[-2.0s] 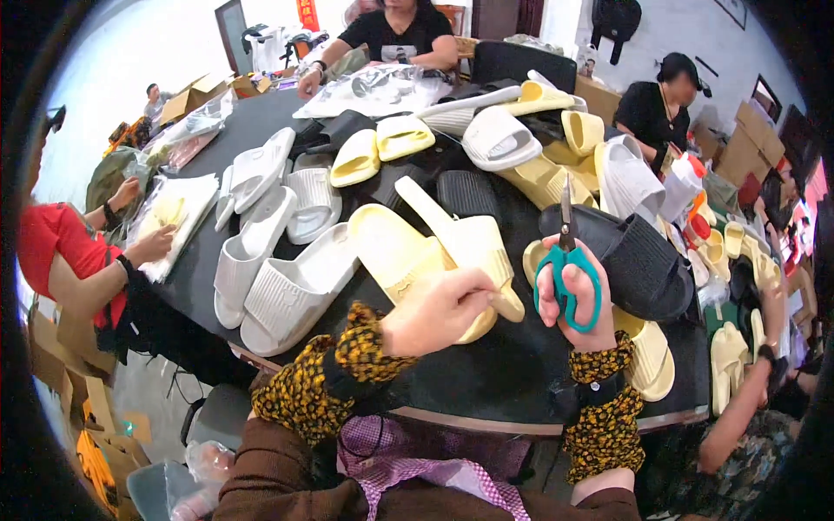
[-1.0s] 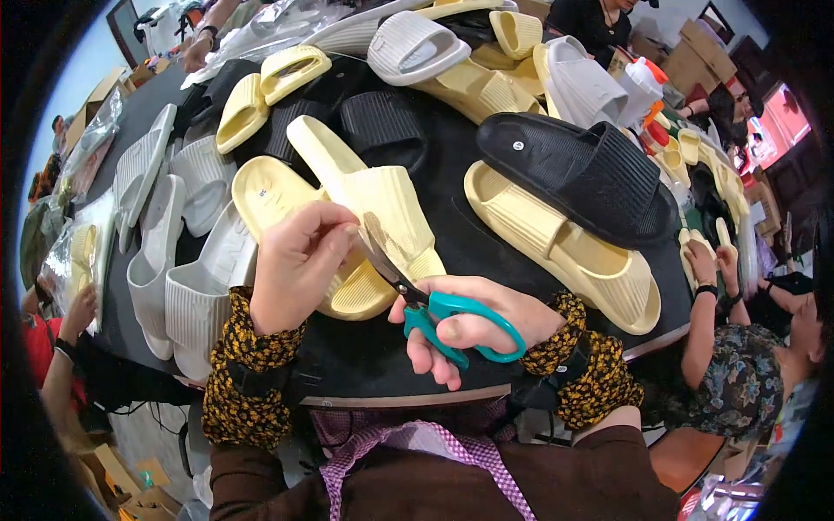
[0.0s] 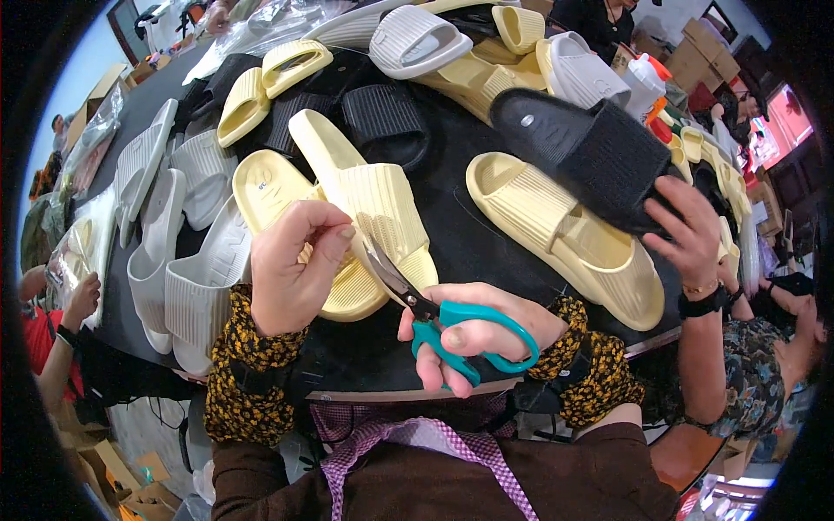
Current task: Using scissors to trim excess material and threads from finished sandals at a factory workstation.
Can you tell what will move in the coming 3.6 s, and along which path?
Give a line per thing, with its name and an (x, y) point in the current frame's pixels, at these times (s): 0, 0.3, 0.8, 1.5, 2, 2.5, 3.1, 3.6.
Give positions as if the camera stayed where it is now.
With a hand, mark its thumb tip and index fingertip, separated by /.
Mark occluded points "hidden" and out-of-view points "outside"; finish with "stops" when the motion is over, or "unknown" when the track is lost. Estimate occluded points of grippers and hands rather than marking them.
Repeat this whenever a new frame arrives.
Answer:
teal-handled scissors: (434, 315) (435, 316) (436, 315) (430, 321) (423, 315) (424, 304) (441, 272) (448, 272)
small white plastic tie: hidden hidden hidden hidden (349, 254) (359, 262) (266, 472) (221, 430)
left hand: (344, 231)/(339, 223) (345, 235)/(340, 229) (345, 232)/(339, 225) (333, 221)/(333, 219) (332, 245)/(335, 239) (322, 243)/(325, 232) (234, 443)/(243, 444) (199, 429)/(199, 426)
right hand: (441, 339)/(408, 337) (443, 339)/(408, 336) (446, 347)/(408, 335) (443, 352)/(396, 342) (435, 330)/(385, 336) (430, 314)/(397, 325) (447, 272)/(406, 278) (459, 283)/(419, 282)

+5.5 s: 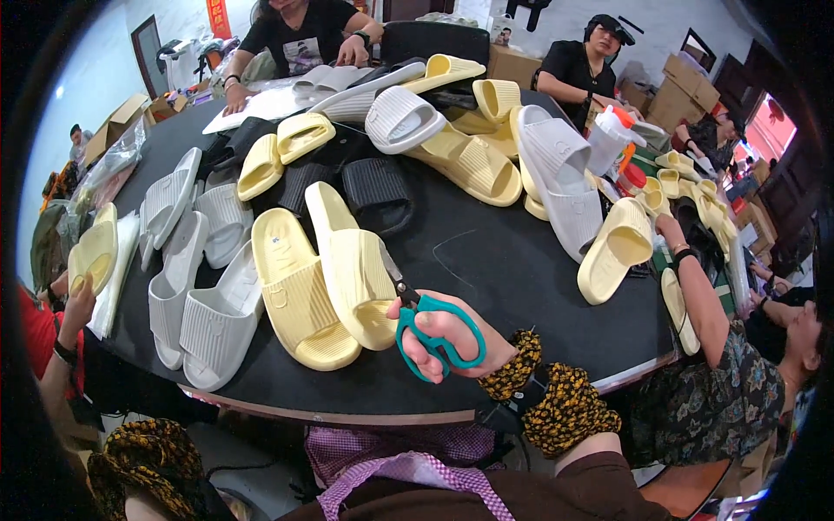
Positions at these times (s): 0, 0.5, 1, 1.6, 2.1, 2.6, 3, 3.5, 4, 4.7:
teal-handled scissors: (416, 307) (413, 304) (422, 295) (419, 293) (394, 335) (405, 316) (429, 282) (398, 311) (399, 312) (409, 302)
yellow slide sandal: (300, 289) (300, 289) (299, 299) (277, 275) (274, 291) (280, 306) (308, 265) (320, 253) (337, 274) (335, 313)
yellow slide sandal: (352, 264) (352, 264) (352, 264) (352, 264) (352, 264) (348, 279) (312, 172) (279, 189) (295, 208) (312, 230)
right hand: (419, 315)/(392, 314) (422, 310)/(395, 312) (424, 301)/(399, 302) (420, 302)/(397, 300) (392, 346)/(371, 317) (401, 330)/(380, 319) (424, 297)/(405, 278) (392, 340)/(399, 295) (391, 336)/(399, 297) (396, 331)/(408, 287)

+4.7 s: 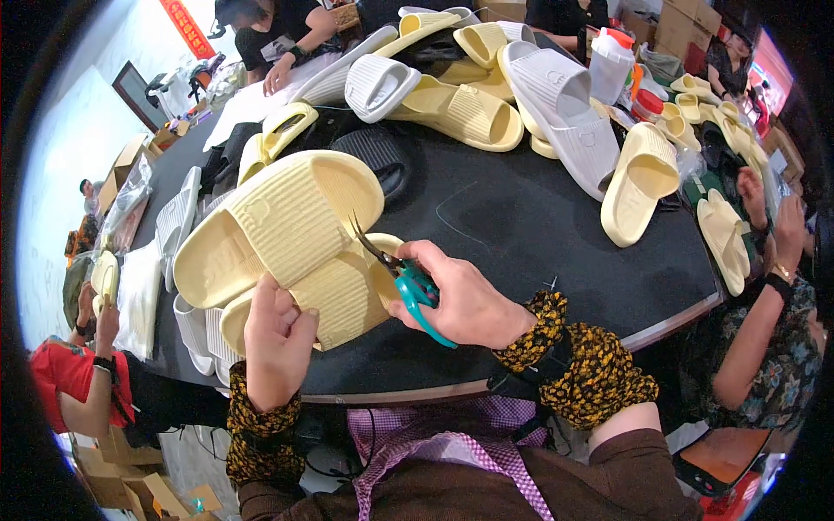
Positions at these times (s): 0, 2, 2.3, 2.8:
teal-handled scissors: (405, 274) (526, 204) (512, 206) (479, 227)
yellow slide sandal: (332, 297) (317, 325) stops
yellow slide sandal: (280, 221) (437, 267) (432, 272) (404, 286)
left hand: (310, 315)/(294, 261) (321, 345)/(324, 326) (315, 364)/(289, 306) (322, 361)/(296, 305)
right hand: (395, 307)/(404, 257) (521, 221)/(510, 196) (507, 226)/(496, 203) (472, 250)/(464, 230)

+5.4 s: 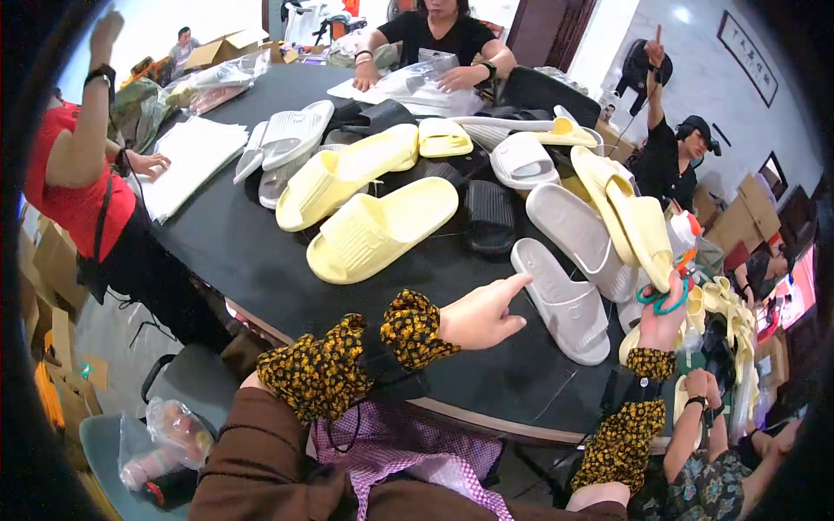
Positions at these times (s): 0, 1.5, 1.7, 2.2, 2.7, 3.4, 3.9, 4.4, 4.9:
teal-handled scissors: (667, 294) (542, 285) (522, 288) (530, 287) (506, 294) (456, 326) (455, 326) (455, 326) (463, 316)
light gray slide sandal: hidden (275, 183) (265, 183) (366, 194) (369, 186) (371, 201) (383, 227) (386, 231) (386, 241)
light gray slide sandal: (294, 133) (297, 133) (286, 133) (441, 140) (471, 215) (499, 279) stops
left hand: (518, 320)/(527, 276) (255, 146)/(262, 124) (245, 143)/(247, 135) (385, 129)/(394, 108) (395, 238)/(409, 212) (358, 238)/(361, 185) (366, 256)/(382, 200) (367, 264)/(385, 208) (363, 270)/(384, 216)
right hand: (678, 271)/(670, 270) (535, 282)/(534, 271) (509, 288)/(510, 276) (518, 288)/(519, 272) (497, 299)/(492, 284) (447, 345)/(434, 321) (448, 340)/(432, 325) (451, 342)/(432, 331) (458, 328)/(441, 321)

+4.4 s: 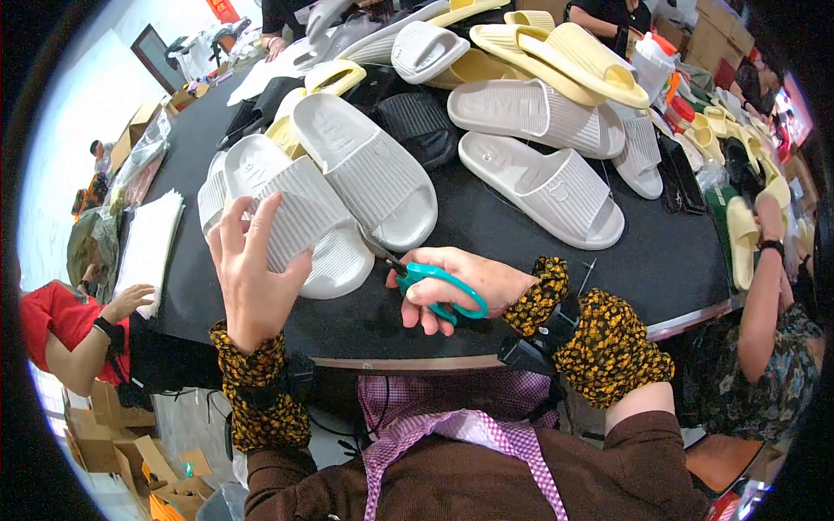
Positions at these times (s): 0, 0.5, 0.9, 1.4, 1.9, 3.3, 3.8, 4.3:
teal-handled scissors: (412, 274) (416, 259) (412, 287) (410, 293) (407, 299) (429, 282) (420, 289) (414, 282)
light gray slide sandal: (300, 212) (307, 221) (288, 220) (289, 224) (281, 229) (283, 241) (308, 253) (306, 253)
left hand: (294, 257)/(273, 198) (296, 264)/(279, 204) (276, 260)/(263, 203) (263, 260)/(260, 200) (257, 254)/(255, 195) (254, 267)/(253, 207) (282, 292)/(285, 228) (281, 292)/(280, 230)
right hand: (411, 296)/(393, 288) (412, 277)/(398, 273) (414, 311)/(396, 301) (414, 314)/(397, 308) (413, 324)/(390, 320) (441, 311)/(413, 299) (426, 316)/(405, 303) (422, 307)/(404, 298)

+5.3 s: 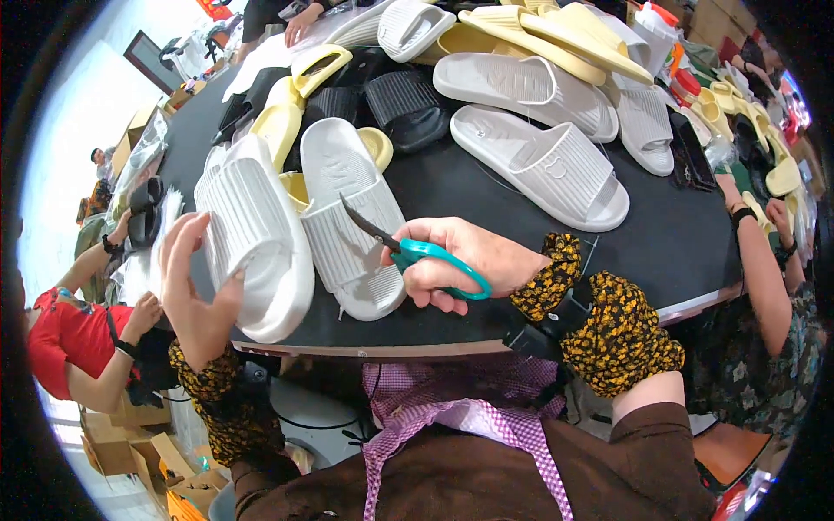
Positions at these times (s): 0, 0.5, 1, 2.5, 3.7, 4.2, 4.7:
teal-handled scissors: (408, 251) (385, 300) (365, 284) (389, 278) (483, 152) (475, 154) (473, 169)
light gray slide sandal: (255, 237) (256, 282) (267, 320) (202, 312) (256, 286) (318, 221) (373, 157)
left hand: (223, 275)/(197, 218) (242, 333)/(204, 280) (265, 378)/(222, 335) (200, 345)/(164, 325) (256, 330)/(208, 296) (302, 291)/(259, 229) (370, 209)/(338, 148)
right hand: (411, 279)/(391, 264) (388, 329)/(370, 315) (359, 302)/(355, 303) (385, 307)/(374, 285) (482, 178)/(484, 133) (463, 174)/(453, 150) (448, 197)/(447, 159)

